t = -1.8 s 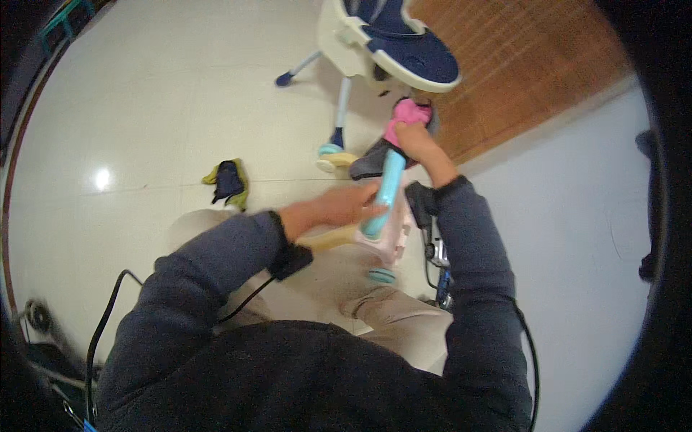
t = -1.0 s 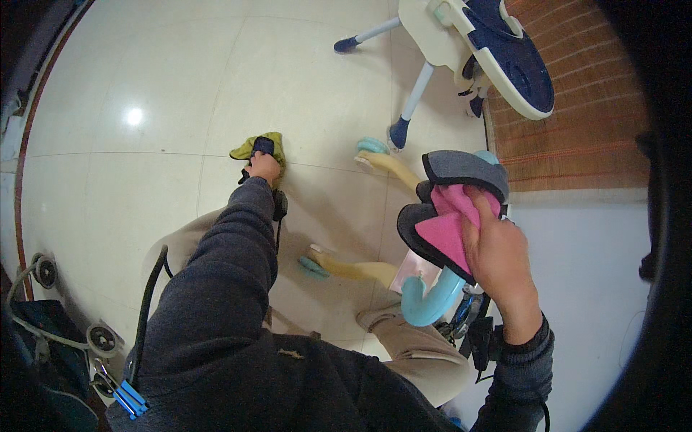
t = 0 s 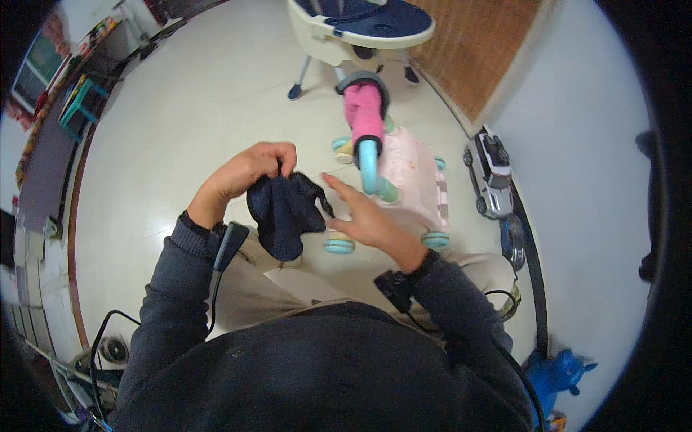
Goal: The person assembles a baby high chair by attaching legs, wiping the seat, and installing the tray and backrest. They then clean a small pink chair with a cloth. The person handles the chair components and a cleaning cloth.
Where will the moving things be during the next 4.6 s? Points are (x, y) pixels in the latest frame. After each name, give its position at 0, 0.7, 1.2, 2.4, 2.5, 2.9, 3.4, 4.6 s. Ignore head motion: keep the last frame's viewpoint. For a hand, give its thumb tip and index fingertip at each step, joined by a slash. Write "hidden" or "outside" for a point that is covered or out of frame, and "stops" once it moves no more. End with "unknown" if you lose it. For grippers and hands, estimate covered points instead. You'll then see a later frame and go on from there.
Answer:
pink baby push walker with teal handle: (402, 181) (404, 175) (398, 161) (388, 154) (385, 154) (380, 144) (375, 141) (371, 138)
pink and grey cloth: (364, 110) (370, 107) (360, 98) (354, 91) (350, 90) stops
green and dark grey cloth: (284, 211) (467, 197) (389, 142) (384, 141) (382, 153) (388, 185) (392, 144) (386, 112)
left hand: (276, 174)/(281, 175) (383, 140)/(354, 111) (356, 133)/(342, 106) (351, 119)/(339, 94) (345, 115)/(335, 91) (341, 117)/(331, 93) (338, 122)/(325, 98) (338, 123)/(326, 97)
right hand: (332, 223)/(330, 178) (480, 179)/(469, 177) (368, 163)/(364, 154) (362, 165)/(358, 157) (365, 171)/(361, 160) (370, 192)/(375, 184) (379, 134)/(382, 125) (366, 101)/(367, 97)

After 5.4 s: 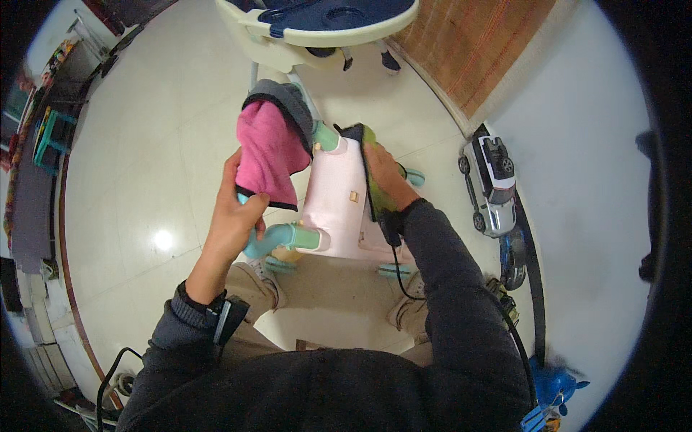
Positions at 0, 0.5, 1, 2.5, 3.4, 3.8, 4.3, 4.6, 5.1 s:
pink baby push walker with teal handle: (337, 197) (352, 195) (352, 199) (344, 200) (345, 199) (343, 191) stops
green and dark grey cloth: (373, 173) (408, 202) (385, 196) (381, 221) (393, 241) (401, 203) (398, 188) (374, 166) (390, 184)
left hand: (264, 198)/(247, 153) (261, 194)/(245, 152) (265, 194)/(250, 148) (252, 172)/(244, 135) (251, 170)/(242, 133) (246, 173)/(233, 141) (246, 178)/(232, 139) (246, 177)/(233, 138) (241, 178)/(221, 144)
right hand: (367, 158)/(366, 145) (396, 194)/(406, 189) (375, 177)/(372, 170) (366, 247)/(365, 233) (375, 246)/(379, 236) (402, 192)/(399, 192) (384, 185)/(392, 180) (362, 158)/(366, 145) (388, 165)/(389, 160)

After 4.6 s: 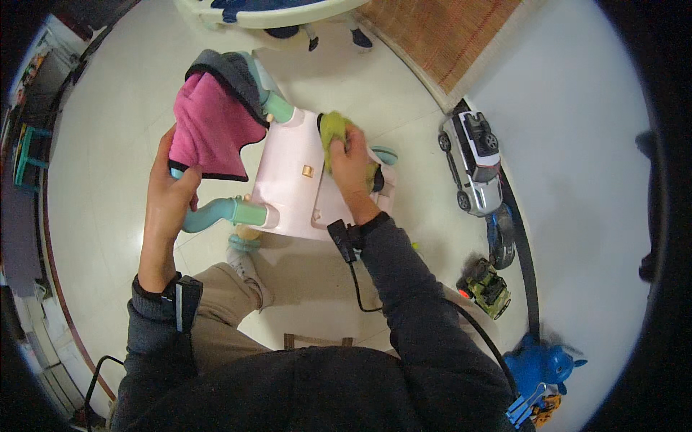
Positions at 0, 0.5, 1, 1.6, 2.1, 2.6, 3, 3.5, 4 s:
pink baby push walker with teal handle: (303, 175) (308, 172) (307, 175) (305, 184) (299, 185) (289, 188) (291, 193) (274, 186) (303, 181)
green and dark grey cloth: (344, 146) (364, 164) (380, 184) (369, 230) (335, 230) (294, 197) (303, 198) (312, 208) (348, 221)
left hand: (197, 169)/(183, 127) (191, 170)/(172, 135) (196, 161)/(181, 129) (200, 157)/(187, 120) (204, 156)/(190, 119) (210, 156)/(195, 121) (210, 152)/(195, 117) (210, 155)/(193, 120) (202, 158)/(186, 124)
right hand: (330, 137)/(334, 123) (361, 144)/(363, 138) (375, 195)/(384, 185) (350, 232)/(356, 229) (318, 236)/(323, 234) (281, 180)/(289, 165) (289, 221)/(304, 200) (277, 228)/(303, 211) (320, 240)/(339, 218)

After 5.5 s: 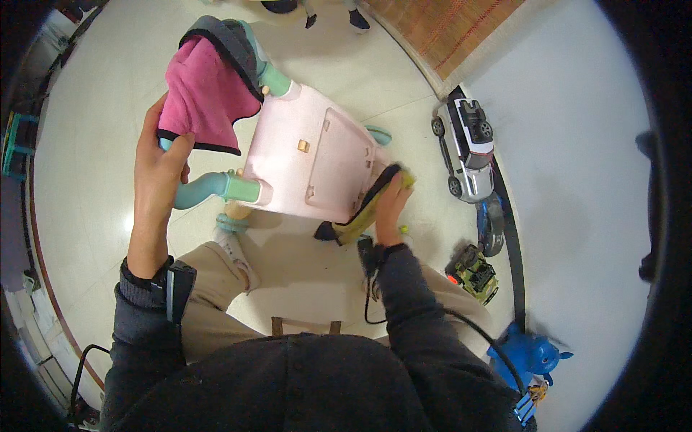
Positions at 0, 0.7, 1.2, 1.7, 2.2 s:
green and dark grey cloth: (371, 205) (388, 142) (373, 122) (389, 132) (378, 123)
left hand: (191, 135)/(175, 99) (189, 137)/(168, 107) stops
right hand: (394, 178)/(397, 174) (383, 162)/(391, 160) (374, 127)/(375, 123) (388, 146)/(390, 141) (375, 133)/(376, 133)

